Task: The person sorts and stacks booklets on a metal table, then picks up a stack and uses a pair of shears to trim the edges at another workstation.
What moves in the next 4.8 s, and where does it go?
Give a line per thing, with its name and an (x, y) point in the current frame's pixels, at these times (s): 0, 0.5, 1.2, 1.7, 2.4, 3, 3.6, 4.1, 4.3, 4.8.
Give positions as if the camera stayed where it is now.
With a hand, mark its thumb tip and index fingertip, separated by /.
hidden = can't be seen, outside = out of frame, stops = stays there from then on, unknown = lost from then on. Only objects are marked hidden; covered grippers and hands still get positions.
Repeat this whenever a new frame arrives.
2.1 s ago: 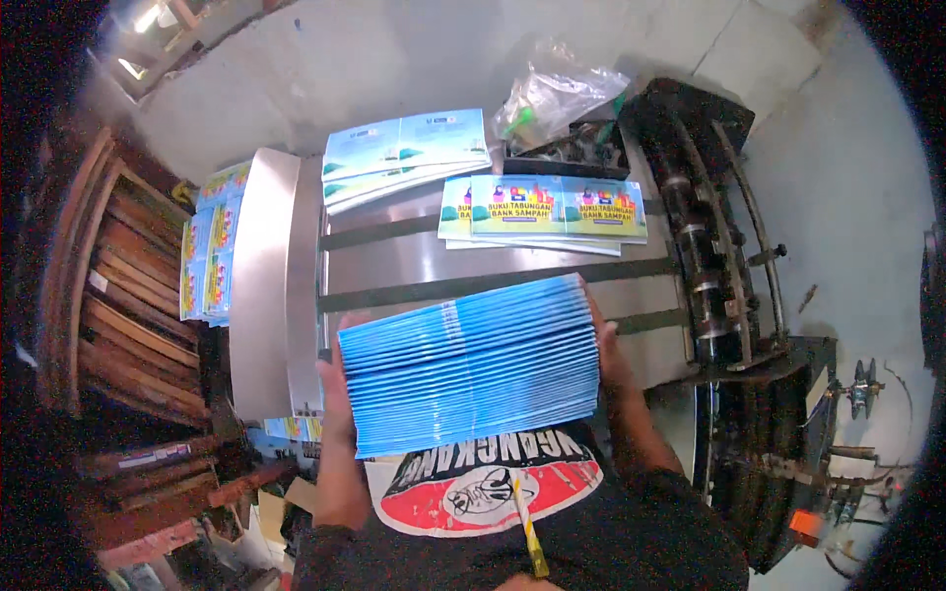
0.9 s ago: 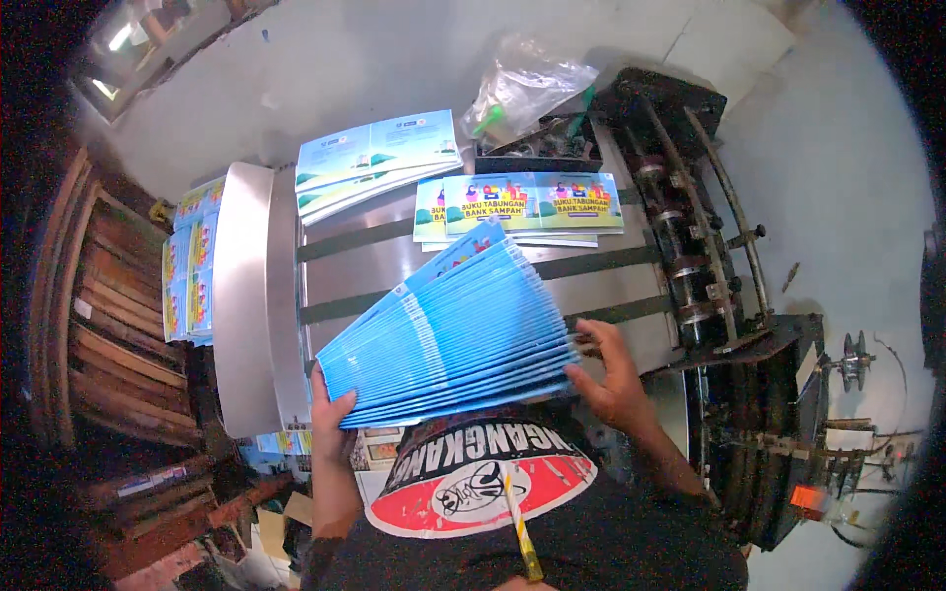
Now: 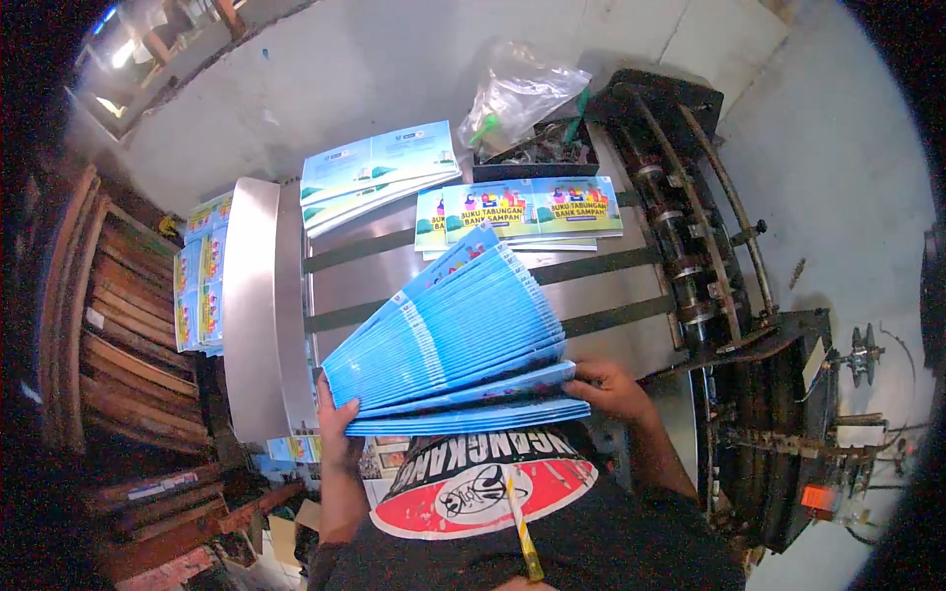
thick stack of blue booklets: (448, 343) (444, 342) (482, 385) (473, 380) (478, 389) (480, 403) (479, 387) (439, 340) (437, 329) (428, 324)
blue and yellow booklet: (480, 387) (536, 362) (496, 245) (532, 208) stops
left hand: (356, 403)/(335, 363) (368, 415)/(338, 368) (376, 431)/(396, 384) (328, 366)/(357, 356) (338, 375)/(365, 374) (368, 392)/(378, 390) (407, 448)/(362, 390) (378, 412)/(358, 386) (376, 392)/(354, 368) (366, 373)/(341, 348)
right hand: (564, 389)/(559, 367) (615, 348)/(619, 325) (587, 254)/(578, 248) (613, 312)/(568, 293) (577, 347)/(572, 311) (558, 344)/(557, 334) (574, 407)/(588, 339) (518, 357)/(536, 270) (514, 347)/(533, 265) (538, 383)/(554, 308)

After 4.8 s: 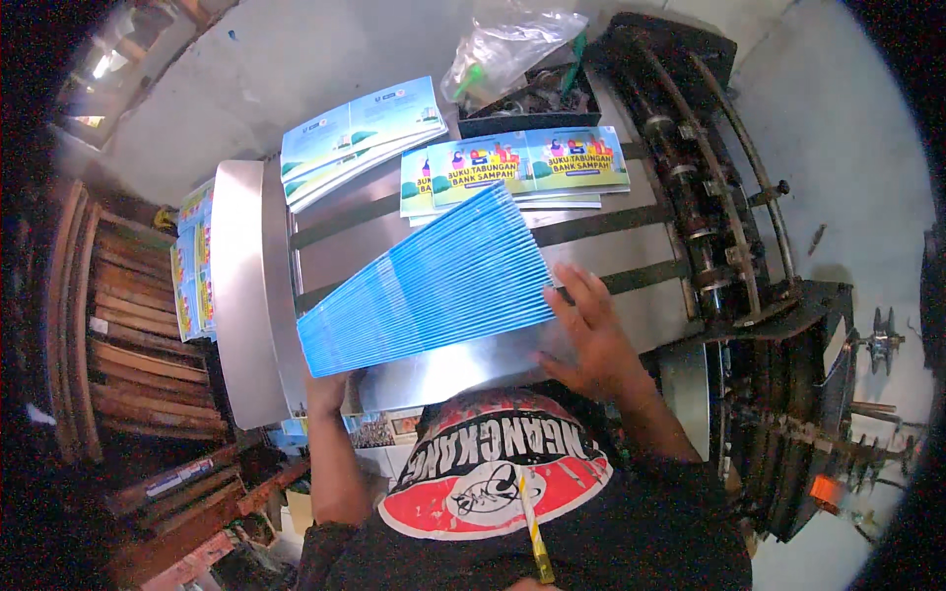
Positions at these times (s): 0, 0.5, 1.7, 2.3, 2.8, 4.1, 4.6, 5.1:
thick stack of blue booklets: (423, 293) (424, 288) (423, 277) (432, 307) (428, 314) (426, 308) (432, 315) (434, 316)
blue and yellow booklet: hidden hidden (454, 317) (562, 158) (529, 181) (532, 184) hidden hidden
blue and yellow booklet: hidden hidden hidden hidden hidden (436, 357) (561, 179) (553, 180)
left hand: (359, 350)/(334, 325) (359, 350)/(333, 324) (355, 343)/(329, 320) (360, 356)/(331, 333) (359, 371)/(330, 349) (362, 375)/(338, 347) (367, 380)/(325, 347) (365, 384)/(326, 350)
right hand: (538, 358)/(552, 278) (546, 360)/(547, 312) (537, 326)/(537, 300) (661, 143)/(654, 145) (570, 215)/(584, 191) (530, 309)/(532, 290) (627, 169)/(650, 157) (509, 269)/(509, 260)

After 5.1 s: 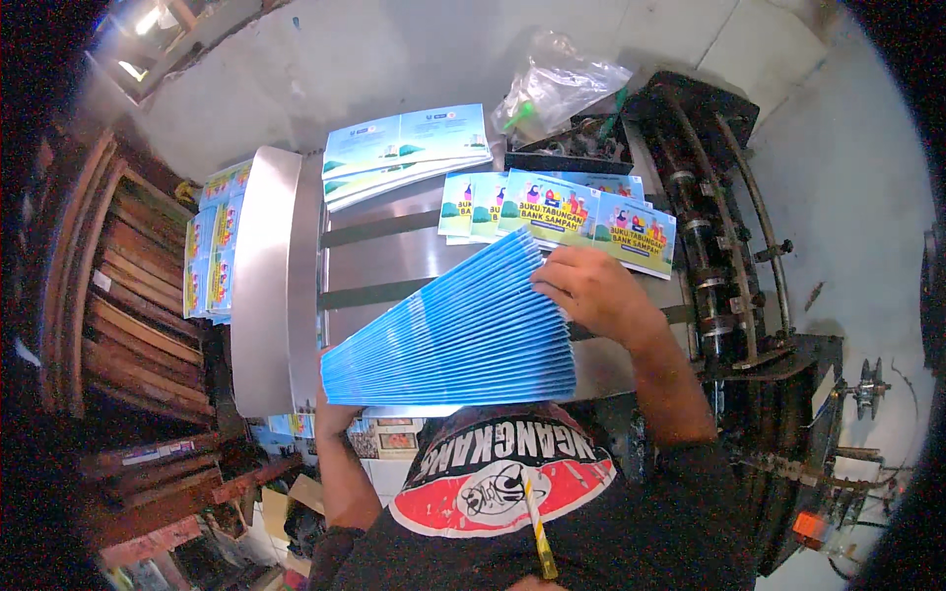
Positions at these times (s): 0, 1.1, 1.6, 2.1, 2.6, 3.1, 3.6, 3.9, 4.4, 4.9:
thick stack of blue booklets: (451, 334) (453, 335) (451, 337) (451, 340) (451, 344) (451, 344) (454, 346) (456, 354) (452, 340) (448, 342)
blue and yellow booklet: hidden hidden hidden hidden hidden hidden (442, 297) (569, 227) (588, 225) (596, 226)
left hand: (374, 391)/(340, 352) (374, 385)/(349, 352) (374, 385)/(351, 353) (374, 383)/(352, 354) (369, 379)/(352, 355) (368, 377)/(352, 354) (369, 377)/(352, 353) (369, 377)/(353, 355) (366, 377)/(349, 354) (381, 386)/(352, 337)
right hand: (541, 295)/(541, 287) (671, 224)/(694, 216) (539, 275)/(541, 264) (541, 289)/(544, 279) (538, 297)/(544, 287) (538, 288)/(539, 275) (538, 281)/(535, 263) (678, 202)/(673, 202) (597, 220)/(606, 195) (552, 238)/(548, 241)

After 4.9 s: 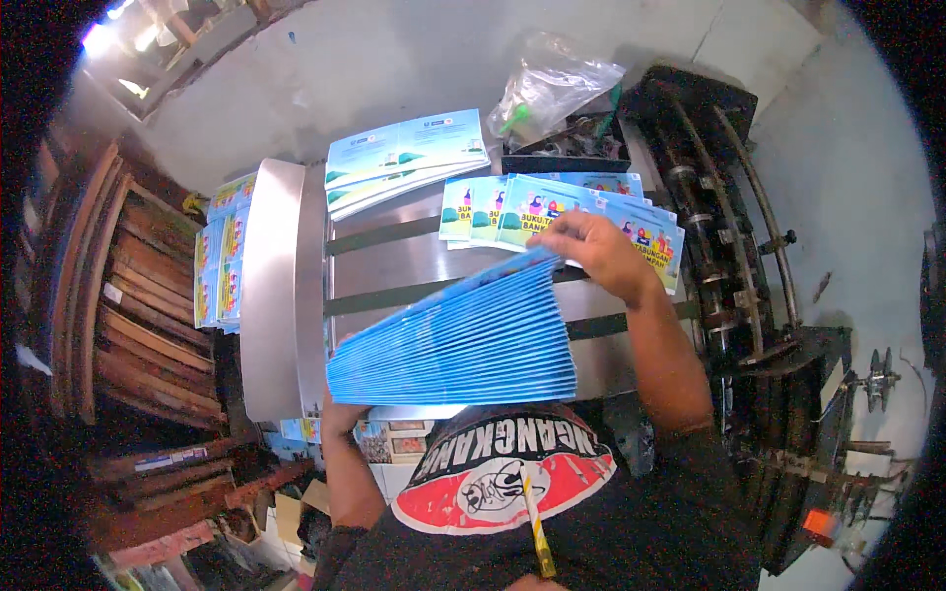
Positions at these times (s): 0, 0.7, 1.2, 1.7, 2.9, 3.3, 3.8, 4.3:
thick stack of blue booklets: (454, 344) (445, 316) (447, 341) (450, 345) stops
blue and yellow booklet: (461, 290) (589, 253) (589, 253) (589, 253) (589, 253) (589, 253) (589, 253) hidden
blue and yellow booklet: hidden hidden hidden hidden hidden (460, 355) (597, 204) (582, 224)
left hand: (388, 388)/(360, 340) (381, 374)/(358, 348) (390, 384)/(344, 338) (399, 391)/(334, 333) (396, 385)/(353, 337) stops
right hand: (552, 237)/(549, 241) (549, 268)/(542, 230) (529, 372)/(556, 279) (529, 373)/(558, 283) (550, 335)/(551, 325) (549, 352)/(549, 342) (681, 223)/(686, 224) (556, 277)/(552, 266)

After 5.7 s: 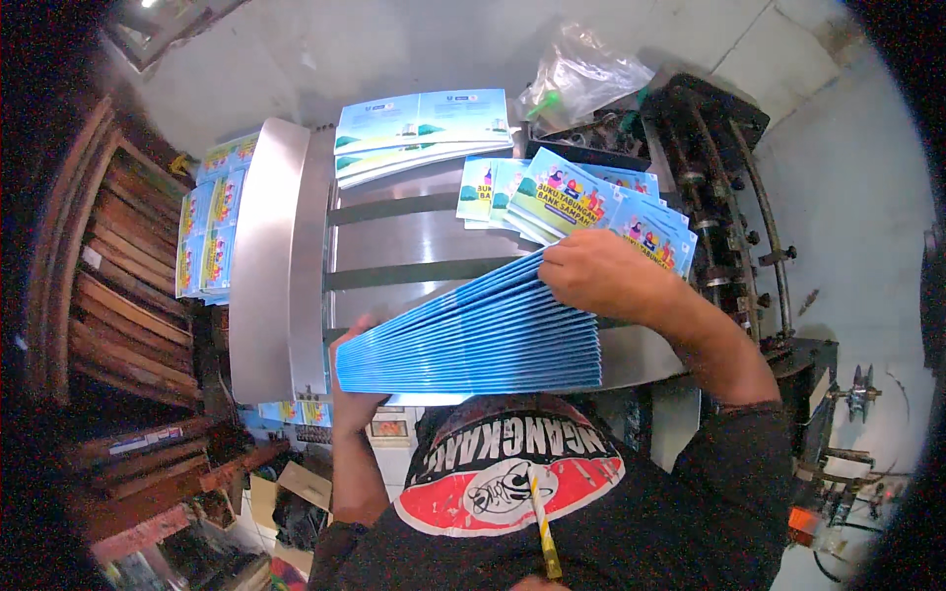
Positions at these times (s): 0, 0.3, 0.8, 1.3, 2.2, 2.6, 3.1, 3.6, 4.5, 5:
thick stack of blue booklets: (470, 334) (470, 334) (470, 331) (470, 322) (465, 310) (464, 308) (463, 305) (461, 315) (469, 335) (470, 335)
blue and yellow booklet: hidden (458, 292) (481, 281) (630, 232) (635, 261) stops
left hand: (398, 368)/(368, 330) (403, 366)/(366, 324) (398, 366)/(367, 326) (402, 368)/(360, 325) (393, 361)/(361, 326) (392, 359)/(350, 321) (379, 350)/(340, 318) (384, 365)/(337, 321) (405, 373)/(348, 317) (406, 374)/(350, 319)
right hand: (559, 286)/(564, 283) (558, 280)/(557, 271) (597, 246)/(594, 235) (697, 238)/(715, 226) (608, 230)/(578, 206) (612, 301)/(575, 246) (567, 346)/(574, 246) (548, 351)/(572, 263) (592, 339)/(597, 255) (559, 317)/(562, 279)

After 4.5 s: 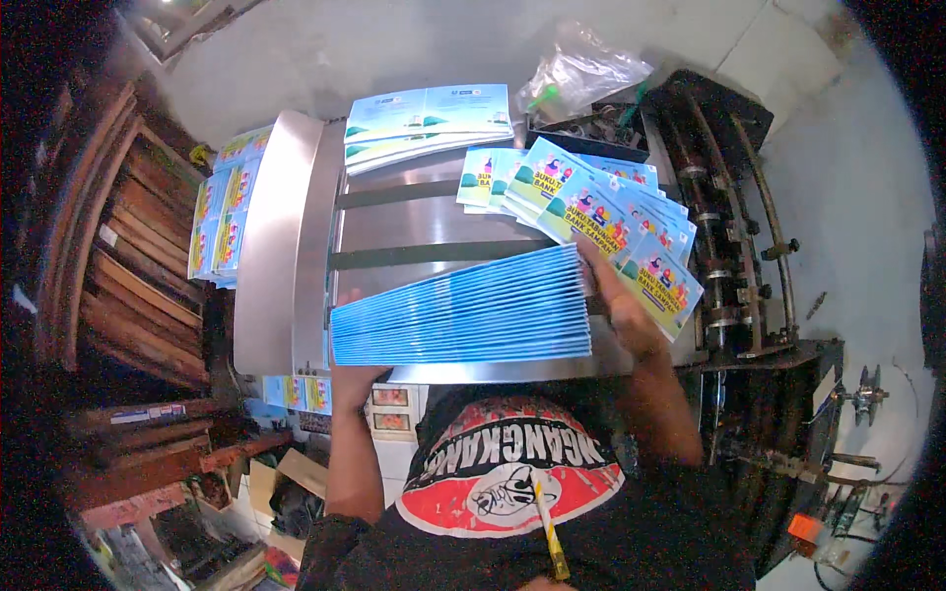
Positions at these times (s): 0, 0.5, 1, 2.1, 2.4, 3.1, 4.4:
thick stack of blue booklets: (463, 313) (463, 314) (458, 321) (465, 319) (460, 321) (431, 317) (411, 337)
blue and yellow booklet: hidden (469, 265) (532, 214) (620, 223) stops
left hand: (401, 353)/(349, 296) (401, 353)/(351, 298) (397, 352)/(357, 307) (403, 345)/(374, 311) (384, 317)/(360, 301) (403, 310)/(383, 304) (378, 355)/(357, 332)
right hand: (582, 318)/(590, 237) (550, 295)/(554, 259) (644, 228)/(638, 220) (561, 336)/(574, 289) (589, 338)/(593, 315) (400, 304)/(395, 240) (507, 347)/(492, 294)

